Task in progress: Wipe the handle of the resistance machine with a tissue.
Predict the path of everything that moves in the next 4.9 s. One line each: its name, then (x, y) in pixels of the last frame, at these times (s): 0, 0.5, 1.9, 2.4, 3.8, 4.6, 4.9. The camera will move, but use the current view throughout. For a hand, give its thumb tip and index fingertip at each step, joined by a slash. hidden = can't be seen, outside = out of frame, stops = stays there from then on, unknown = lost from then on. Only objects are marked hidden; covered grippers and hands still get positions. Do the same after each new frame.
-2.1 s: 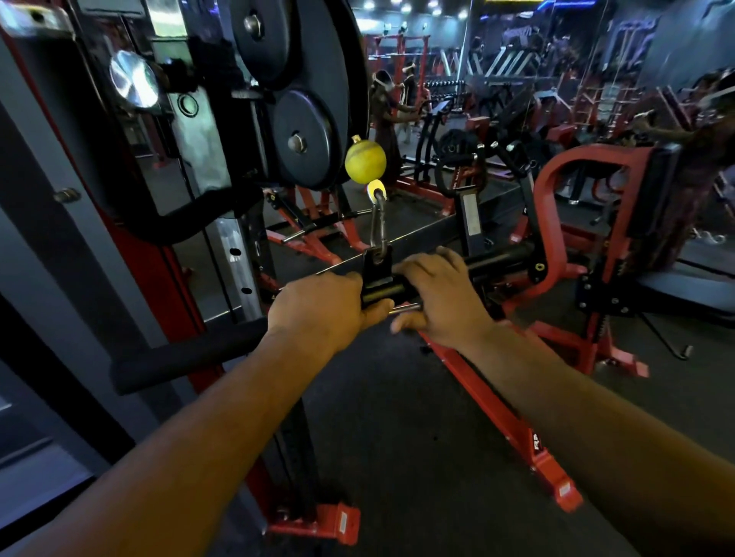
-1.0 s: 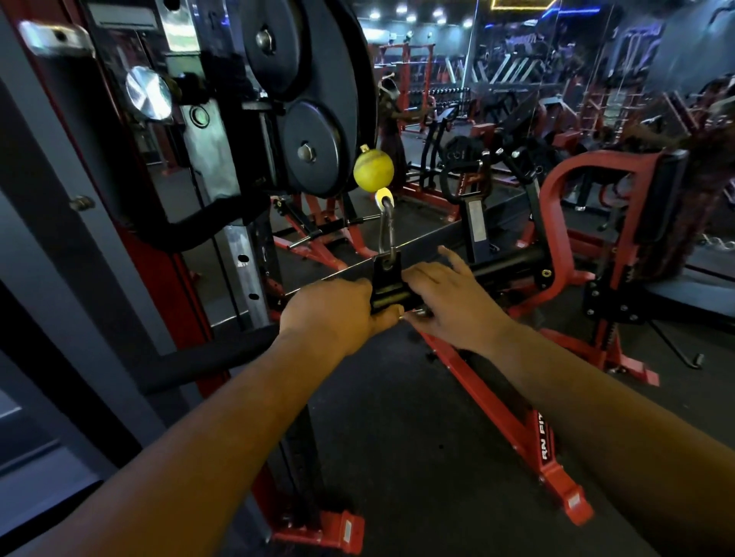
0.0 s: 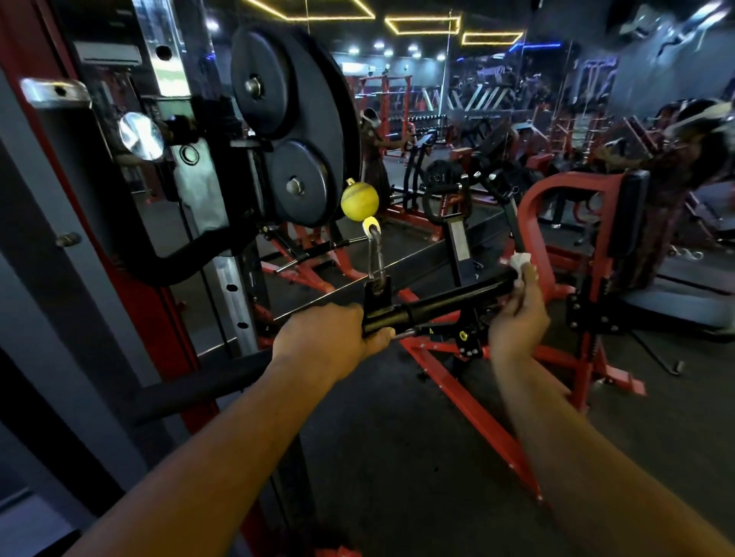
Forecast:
white tissue: (519, 263) (465, 290) (458, 267) (385, 365) (522, 461) hidden hidden
black straight cable bar: (380, 320) (373, 322) (369, 332) (359, 333) (351, 361) hidden hidden
left hand: (387, 328)/(353, 330) (380, 327)/(345, 324) (379, 341)/(343, 343) (368, 341)/(331, 343) (404, 405)/(363, 346) unknown
right hand: (516, 298)/(523, 275) (448, 277)/(450, 274) (502, 239)/(463, 254) (392, 337)/(373, 354) (548, 455)/(535, 462) unknown

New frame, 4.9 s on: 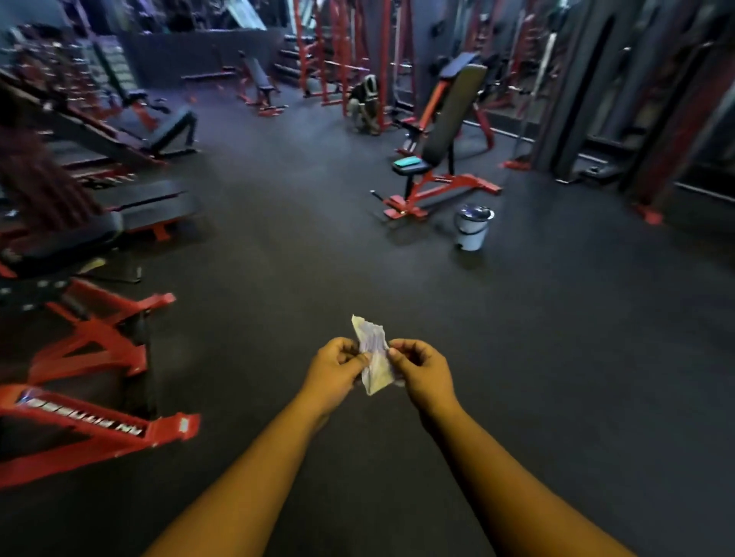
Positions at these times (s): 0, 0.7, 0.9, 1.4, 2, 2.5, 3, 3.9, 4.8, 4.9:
white tissue: (374, 355) (445, 293) (482, 281) (545, 251) (548, 194) (578, 176) (606, 157) (638, 122) (663, 110) (666, 106)
left hand: (365, 356)/(362, 356) (421, 285)/(429, 293) (464, 269)/(471, 279) (521, 217)/(529, 226) (543, 166)/(554, 183) (575, 162)/(575, 164) (600, 154)/(608, 143) (631, 121)/(630, 123) (658, 108)/(654, 109) (661, 104)/(657, 105)
right hand: (391, 352)/(391, 347) (461, 299)/(450, 303) (497, 282)/(499, 283) (578, 268)/(574, 270) (553, 186)/(549, 191) (596, 166)/(608, 163) (613, 157)/(618, 150) (645, 118)/(644, 120) (667, 105)/(667, 106) (671, 101)/(671, 102)

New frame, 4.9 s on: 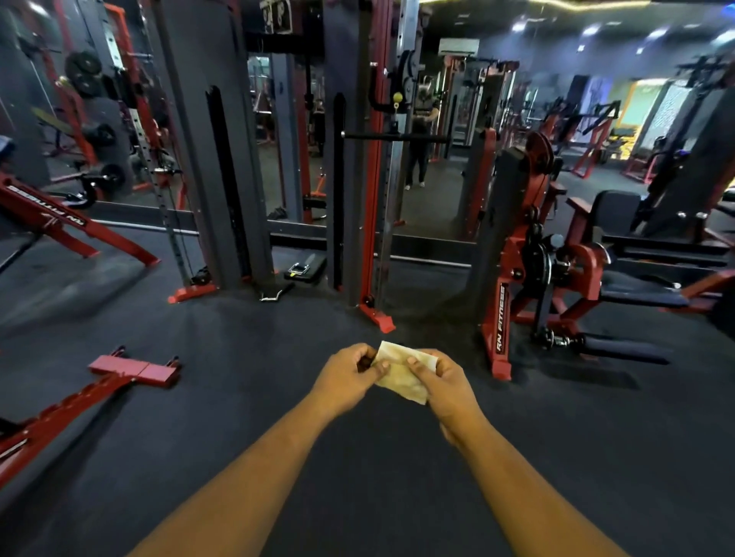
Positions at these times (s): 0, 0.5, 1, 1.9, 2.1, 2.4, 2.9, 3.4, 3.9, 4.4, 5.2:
white tissue: (404, 372) (418, 276) (418, 218) (407, 152) (411, 136) (409, 127) hidden hidden hidden (422, 145) (445, 147)
left hand: (387, 364)/(380, 368) (406, 271)/(401, 274) (398, 220)/(395, 216) (392, 154)/(388, 150) (395, 145)/(390, 139) (395, 138)/(388, 132) (397, 144)/(391, 145) (398, 144)/(389, 145) (401, 143)/(392, 145) (404, 144)/(394, 146) (407, 143)/(397, 147)
right hand: (409, 360)/(408, 356) (424, 265)/(421, 265) (423, 211)/(421, 211) (411, 151)/(409, 148) (413, 137)/(413, 133) (411, 131)/(413, 125) (390, 144)/(408, 145) (404, 146)/(412, 148) (409, 146)/(414, 147) (413, 144)/(423, 148) (436, 146)/(449, 145)

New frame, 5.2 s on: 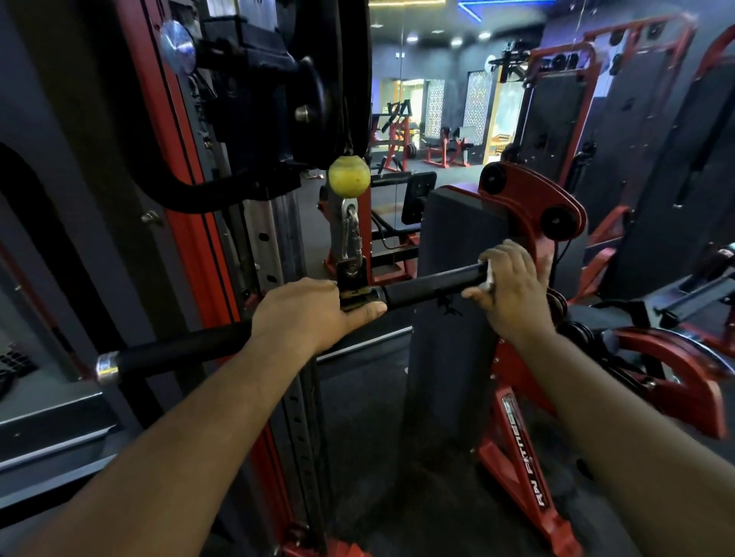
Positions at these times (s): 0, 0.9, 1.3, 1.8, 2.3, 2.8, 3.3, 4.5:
white tissue: (489, 274) (525, 272) (462, 261) (424, 264) (485, 245) (474, 235) (475, 226) hidden
black cable bar with chrome end: (357, 300) (353, 300) (356, 299) (348, 303) (355, 302) (341, 301) (336, 302) (329, 305)
left hand: (387, 311)/(330, 316) (385, 310)/(327, 322) (388, 307)/(329, 325) (384, 310)/(327, 328) (393, 309)/(333, 327) (375, 311)/(319, 328) (368, 311)/(311, 327) (362, 317)/(305, 327)
right hand: (464, 280)/(484, 260) (542, 262)/(526, 258) (461, 254)/(441, 260) (441, 241)/(410, 257) (519, 211)/(483, 236) (484, 221)/(485, 232) (519, 205)/(478, 219) (475, 243)/(466, 253)

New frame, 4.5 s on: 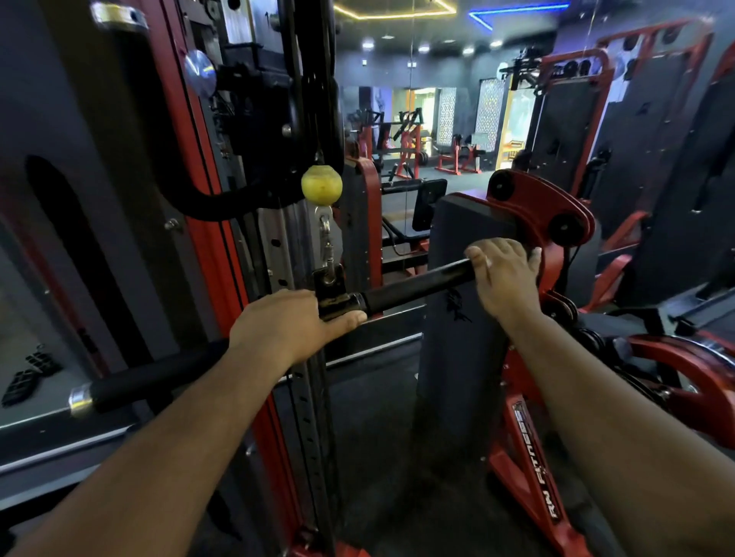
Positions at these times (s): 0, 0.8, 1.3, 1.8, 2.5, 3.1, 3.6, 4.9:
white tissue: hidden hidden hidden (457, 293) (398, 277) hidden hidden (385, 277)
black cable bar with chrome end: (336, 307) (353, 304) (365, 304) (368, 303) (372, 299) (366, 299) (355, 302) (354, 301)
left hand: (366, 318)/(313, 327) (383, 317)/(331, 323) (396, 317)/(343, 320) (399, 315)/(341, 318) (405, 310)/(352, 317) (399, 310)/(342, 319) (385, 313)/(336, 316) (384, 314)/(333, 322)
right hand: (477, 248)/(470, 258) (377, 348)/(385, 287) (388, 321)/(383, 293) (439, 308)/(450, 270) (395, 324)/(408, 273) (408, 315)/(433, 259) (387, 323)/(374, 278) (404, 315)/(389, 272)

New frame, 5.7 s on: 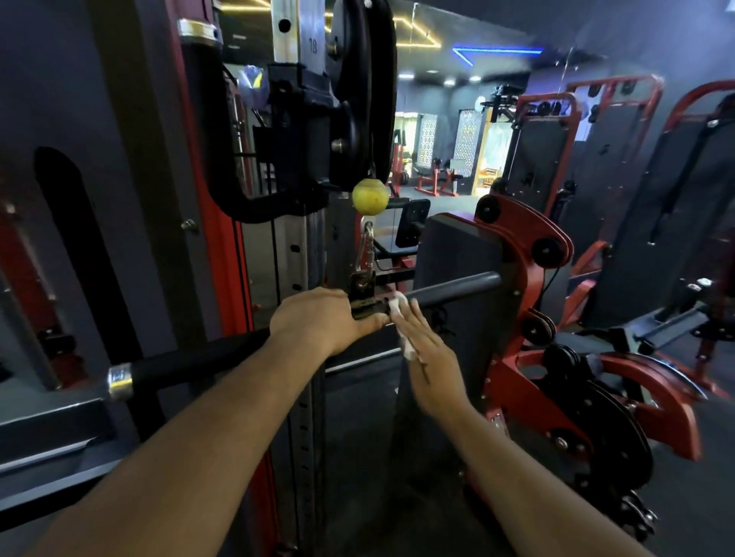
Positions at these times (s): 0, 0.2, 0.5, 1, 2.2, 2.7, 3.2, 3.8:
white tissue: (401, 316) (478, 333) (488, 276) (392, 295) (292, 320) (291, 330) (323, 323) (327, 373)
black cable bar with chrome end: (366, 308) (360, 309) (359, 310) (366, 310) (332, 322) (339, 320) (356, 318) (368, 316)
left hand: (389, 318)/(337, 322) (386, 317)/(334, 325) (385, 318)/(334, 325) (399, 319)/(341, 324) (180, 384)/(189, 348) (202, 411)/(207, 365) (226, 411)/(226, 364) (235, 415)/(234, 368)
right hand: (408, 339)/(396, 309) (480, 338)/(478, 331) (479, 256)/(469, 271) (421, 296)/(398, 306) (305, 357)/(303, 320) (320, 353)/(305, 320) (340, 368)/(338, 333) (329, 368)/(320, 357)

